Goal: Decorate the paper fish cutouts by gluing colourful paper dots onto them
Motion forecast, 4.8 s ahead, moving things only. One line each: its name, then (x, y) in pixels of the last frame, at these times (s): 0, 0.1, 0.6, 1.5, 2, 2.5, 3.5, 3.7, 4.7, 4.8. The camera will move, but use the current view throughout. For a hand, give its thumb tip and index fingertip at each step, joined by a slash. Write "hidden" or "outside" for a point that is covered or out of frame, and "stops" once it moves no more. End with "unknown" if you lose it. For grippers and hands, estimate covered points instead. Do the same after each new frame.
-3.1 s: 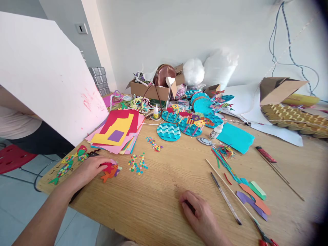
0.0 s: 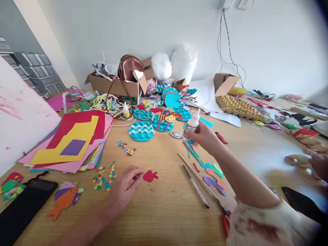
white glue bottle: (193, 124) (187, 143) (159, 191) (167, 174) (158, 172) stops
left hand: (142, 178)/(147, 174) (148, 180)/(150, 168) (157, 182)/(160, 178) (138, 187)/(145, 184) (143, 192)/(148, 182) (143, 192)/(148, 183) unknown
right hand: (184, 134)/(188, 130) (180, 154)/(181, 150) (163, 202)/(167, 181) (163, 174)/(165, 167) (154, 174)/(158, 170) (154, 172)/(157, 171) (152, 173)/(154, 172) (152, 172)/(154, 171) (154, 172)/(158, 170) (154, 172)/(158, 170)

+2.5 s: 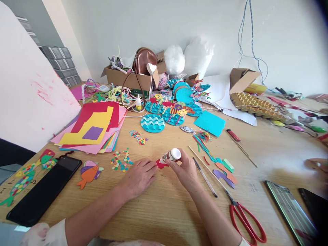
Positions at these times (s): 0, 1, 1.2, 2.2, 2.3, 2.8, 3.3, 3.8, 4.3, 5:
red paper fish cutout: (160, 164) (160, 164) (160, 164) (161, 164) (160, 164) (162, 164) (170, 165) (170, 165) (167, 164) (163, 162)
white glue bottle: (171, 156) (170, 157) (169, 157) (172, 156) (171, 157) (185, 153) (183, 157) (187, 158) (182, 155) (194, 117)
right hand: (166, 159)/(169, 158) (165, 159)/(167, 159) (165, 159)/(167, 158) (167, 159)/(170, 158) (167, 159)/(170, 158) (186, 152)/(186, 150) (188, 154)/(187, 155) (192, 159)/(192, 157) (179, 164)/(178, 160) (190, 121)/(193, 119)

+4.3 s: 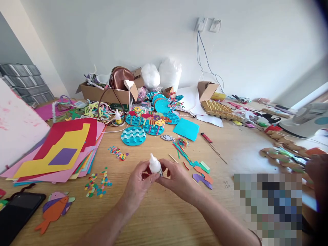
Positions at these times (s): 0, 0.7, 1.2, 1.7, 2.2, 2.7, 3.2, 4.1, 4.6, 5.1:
white glue bottle: (156, 167) (172, 126) stops
pale wooden stick: (174, 159) (174, 159) (174, 159) (191, 169) (160, 187) (153, 189) (150, 185) (147, 185) (147, 184) (146, 181)
left hand: (159, 173)/(157, 165) (133, 183)/(142, 182) (130, 183)/(140, 182) (131, 189)/(139, 185) (132, 190)/(139, 182) (134, 194)/(140, 183) stops
right hand: (156, 177)/(156, 172) (169, 130)/(171, 128) (184, 158)/(186, 160) (192, 167)/(191, 173) (173, 191)/(169, 193) (169, 192)/(161, 192) (167, 188)/(159, 188) (165, 189)/(157, 188) (168, 188)/(161, 190) (166, 185)/(160, 187)

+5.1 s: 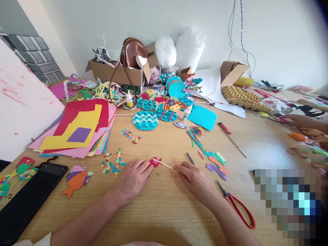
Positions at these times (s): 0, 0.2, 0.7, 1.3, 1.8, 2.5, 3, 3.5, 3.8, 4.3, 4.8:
pale wooden stick: (175, 169) (173, 171) (175, 171) (177, 176) (177, 177) (179, 176) (178, 180) (176, 173) (177, 176) (175, 173) (173, 174)
right hand: (180, 171)/(172, 172) (180, 173)/(171, 173) (180, 173)/(172, 172) (184, 178)/(175, 177) (183, 178)/(173, 178) (185, 179)/(176, 176) (185, 181)/(175, 179) (181, 175)/(173, 174) (182, 177)/(174, 176) (179, 175)/(171, 175) (177, 175)/(170, 175)

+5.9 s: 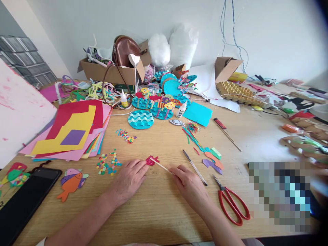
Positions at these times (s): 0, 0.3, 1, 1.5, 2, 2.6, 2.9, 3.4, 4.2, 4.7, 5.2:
right hand: (175, 174)/(168, 174) (178, 175)/(171, 176) (177, 174)/(169, 174) (180, 178)/(173, 180) (178, 178)/(171, 179) (180, 177)/(172, 177) (178, 177)/(170, 177) (176, 178)/(168, 178) (175, 177)/(167, 176) (176, 176)/(168, 176) (173, 173)/(166, 173)

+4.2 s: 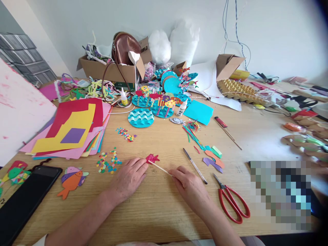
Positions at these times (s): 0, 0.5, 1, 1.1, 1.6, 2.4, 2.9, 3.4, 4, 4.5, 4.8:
right hand: (175, 175)/(167, 175) (176, 174)/(168, 174) (173, 171)/(166, 171) (174, 171)/(166, 172) (174, 171)/(167, 171) (179, 174)/(171, 174) (171, 172)/(164, 172) (177, 175)/(170, 175) (177, 175)/(169, 174) (178, 176)/(170, 176) (178, 179)/(171, 180)

